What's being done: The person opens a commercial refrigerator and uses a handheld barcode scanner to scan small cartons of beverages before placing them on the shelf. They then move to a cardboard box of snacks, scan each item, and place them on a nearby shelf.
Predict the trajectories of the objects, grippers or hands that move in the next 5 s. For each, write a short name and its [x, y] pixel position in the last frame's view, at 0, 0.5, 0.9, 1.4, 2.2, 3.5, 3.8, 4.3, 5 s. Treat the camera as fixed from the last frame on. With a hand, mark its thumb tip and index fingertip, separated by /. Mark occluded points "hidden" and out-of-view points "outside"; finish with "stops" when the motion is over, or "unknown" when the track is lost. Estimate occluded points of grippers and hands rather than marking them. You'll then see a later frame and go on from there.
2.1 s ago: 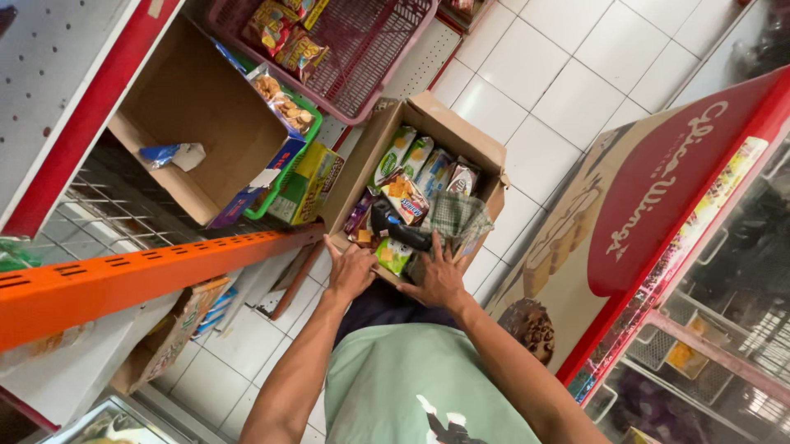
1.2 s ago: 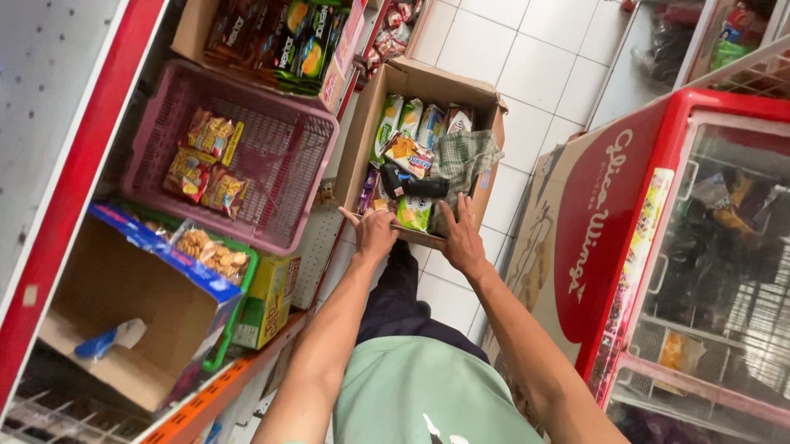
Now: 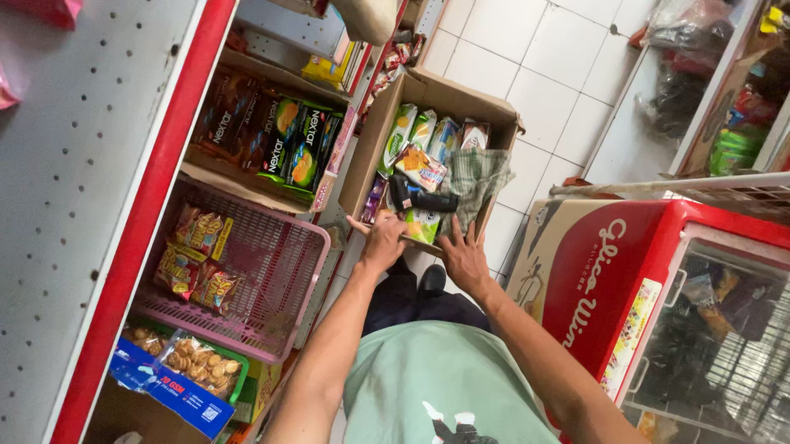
black handheld barcode scanner: [420, 197] [420, 197] [420, 197] [420, 197] [420, 197] [420, 197] [420, 197] [420, 197] [405, 187]
green checked cloth: [476, 179] [476, 179] [476, 179] [475, 179] [490, 131] [480, 122] [513, 114] [473, 85] [460, 97]
brown and yellow Malkist cracker pack: [421, 168] [421, 168] [421, 168] [421, 168] [397, 180] [421, 184] [411, 213] [415, 225] [433, 226]
left hand: [405, 240]/[406, 235] [398, 263]/[399, 259] [400, 254]/[399, 246] [432, 201]/[421, 196] [435, 151]/[421, 160] [439, 174]/[444, 154] [446, 202]/[439, 177] [451, 233]/[443, 214] [454, 269]/[452, 243]
right hand: [443, 252]/[441, 239] [431, 275]/[428, 265] [430, 265]/[428, 252] [470, 197]/[461, 170] [511, 93]/[509, 84] [498, 131]/[481, 110] [519, 92]/[496, 63] [487, 123]/[461, 95] [445, 202]/[434, 190]

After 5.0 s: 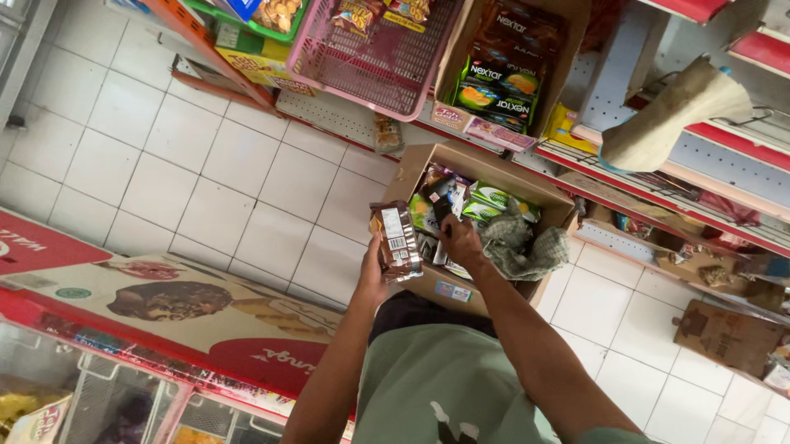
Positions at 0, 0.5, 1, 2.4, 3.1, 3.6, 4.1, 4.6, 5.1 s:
black handheld barcode scanner: [442, 202] [509, 264] [516, 258] [474, 191] stops
brown and yellow Malkist cracker pack: [396, 239] [440, 212] [473, 198] [703, 296] outside outside outside hidden hidden
left hand: [376, 235]/[399, 235] [439, 225]/[431, 196] [468, 212]/[458, 184] [654, 294]/[647, 266] outside/[780, 255] outside outside unknown
right hand: [435, 233]/[446, 222] [486, 286]/[489, 262] [501, 276]/[514, 256] [729, 321]/[747, 284] outside outside outside unknown

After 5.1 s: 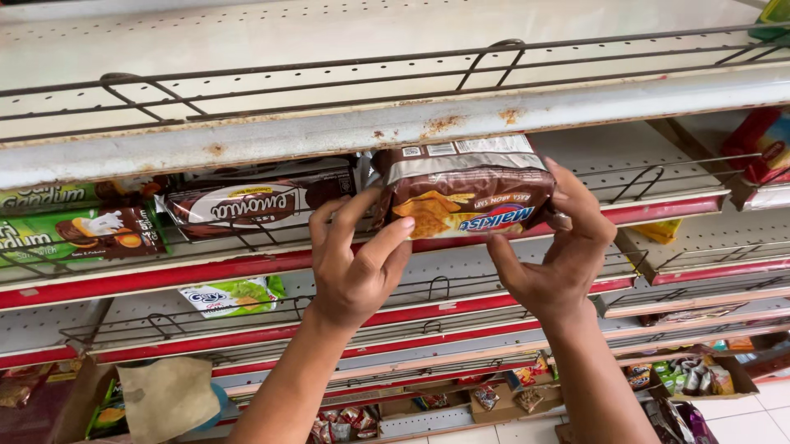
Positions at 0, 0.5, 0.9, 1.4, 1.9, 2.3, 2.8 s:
brown and yellow Malkist cracker pack: [463, 189] [446, 170] [443, 173] [443, 173] hidden hidden hidden
left hand: [409, 227]/[404, 222] [411, 203]/[395, 177] [421, 235]/[408, 223] [435, 248]/[416, 225] [287, 366]/[289, 363] outside outside
right hand: [491, 228]/[560, 199] [484, 189]/[521, 153] [484, 223]/[495, 212] [464, 221]/[476, 215] [316, 358]/[316, 358] outside outside

